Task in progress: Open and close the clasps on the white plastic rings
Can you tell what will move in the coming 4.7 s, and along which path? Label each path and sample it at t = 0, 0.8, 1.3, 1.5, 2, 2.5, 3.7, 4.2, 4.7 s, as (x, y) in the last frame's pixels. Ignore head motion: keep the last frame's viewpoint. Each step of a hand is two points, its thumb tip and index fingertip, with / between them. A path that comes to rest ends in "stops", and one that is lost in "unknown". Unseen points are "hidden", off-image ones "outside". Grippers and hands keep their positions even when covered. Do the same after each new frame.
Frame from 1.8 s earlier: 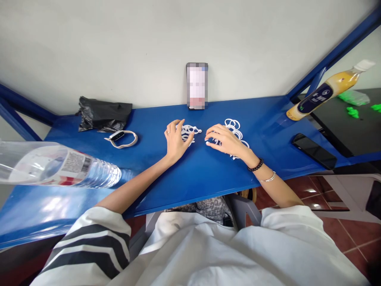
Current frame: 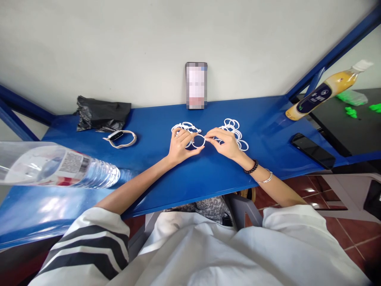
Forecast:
white plastic clasp ring: (198, 141) (187, 135) hidden hidden hidden hidden hidden hidden hidden
white plastic clasp ring: hidden (218, 137) (213, 138) (205, 138) (199, 136) (200, 138) (187, 135) hidden hidden
left hand: (203, 144)/(200, 135) (193, 134)/(189, 125) (200, 139)/(197, 127) (206, 148)/(203, 132) (202, 143)/(200, 129) (202, 143)/(200, 131) (193, 134)/(189, 124) (200, 138)/(198, 128) (201, 144)/(206, 132)
right hand: (207, 138)/(203, 140) (217, 141)/(210, 135) (212, 138)/(208, 138) (210, 136)/(208, 134) (209, 135)/(206, 132) (208, 137)/(203, 136) (207, 139)/(203, 138) (210, 130)/(211, 130) (210, 130)/(209, 130)

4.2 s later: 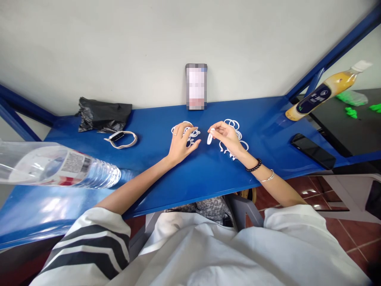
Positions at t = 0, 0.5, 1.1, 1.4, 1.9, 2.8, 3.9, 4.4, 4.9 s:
white plastic clasp ring: (210, 137) (204, 137) (200, 137) (199, 135) (199, 137) (187, 135) hidden hidden hidden
white plastic clasp ring: hidden hidden hidden hidden hidden (225, 130) (208, 138) (201, 141) (201, 137)
left hand: (200, 139)/(198, 129) (201, 145)/(205, 132) (203, 144)/(200, 129) (201, 142)/(199, 127) (203, 143)/(200, 131) (193, 134)/(188, 125) (205, 150)/(208, 143) (206, 150)/(200, 144) (202, 143)/(200, 141)
right hand: (210, 131)/(211, 130) (210, 131)/(209, 131) (205, 137)/(205, 132) (206, 135)/(205, 132) (206, 134)/(206, 136) (228, 128)/(222, 126) (214, 133)/(206, 130) (205, 140)/(199, 133) (206, 136)/(206, 130)

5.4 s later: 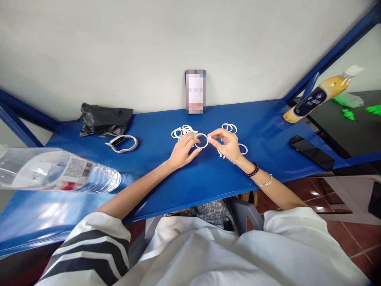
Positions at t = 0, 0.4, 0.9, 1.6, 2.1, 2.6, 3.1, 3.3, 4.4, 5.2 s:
white plastic clasp ring: (201, 141) (200, 142) (199, 141) (199, 143) (188, 142) (184, 145) (185, 146) (185, 146) hidden hidden
white plastic clasp ring: hidden hidden hidden hidden hidden (226, 130) (215, 133) (215, 132) (210, 131) (208, 135)
left hand: (201, 148)/(201, 144) (202, 149)/(199, 145) (201, 148)/(198, 145) (202, 149)/(197, 149) (196, 140)/(194, 141) (190, 136)/(189, 136) (186, 120)/(186, 116) (187, 107)/(184, 104) (211, 138)/(207, 126) (210, 140)/(206, 141)
right hand: (208, 139)/(208, 136) (207, 140)/(208, 140) (207, 141)/(205, 140) (207, 139)/(205, 142) (225, 128)/(222, 124) (224, 130)/(222, 132) (217, 131)/(216, 132) (216, 131)/(216, 132) (216, 128)/(216, 129) (215, 128)/(217, 131)

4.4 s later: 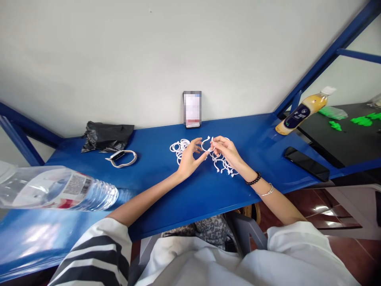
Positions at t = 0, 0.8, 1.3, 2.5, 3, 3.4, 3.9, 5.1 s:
white plastic clasp ring: (207, 145) (205, 148) (202, 146) (198, 148) (201, 145) (200, 148) (200, 149) (198, 142)
left hand: (208, 151)/(203, 140) (206, 153)/(203, 154) (204, 149)/(200, 152) (196, 141)/(195, 143) (207, 151)/(202, 139) (208, 153)/(200, 144) (208, 152)/(203, 145) (196, 151)/(198, 141)
right hand: (212, 142)/(212, 143) (211, 142)/(214, 144) (209, 149)/(206, 142) (200, 158)/(205, 150) (206, 148)/(209, 146) (207, 148)/(206, 145) (207, 148)/(206, 147) (210, 151)/(213, 152)

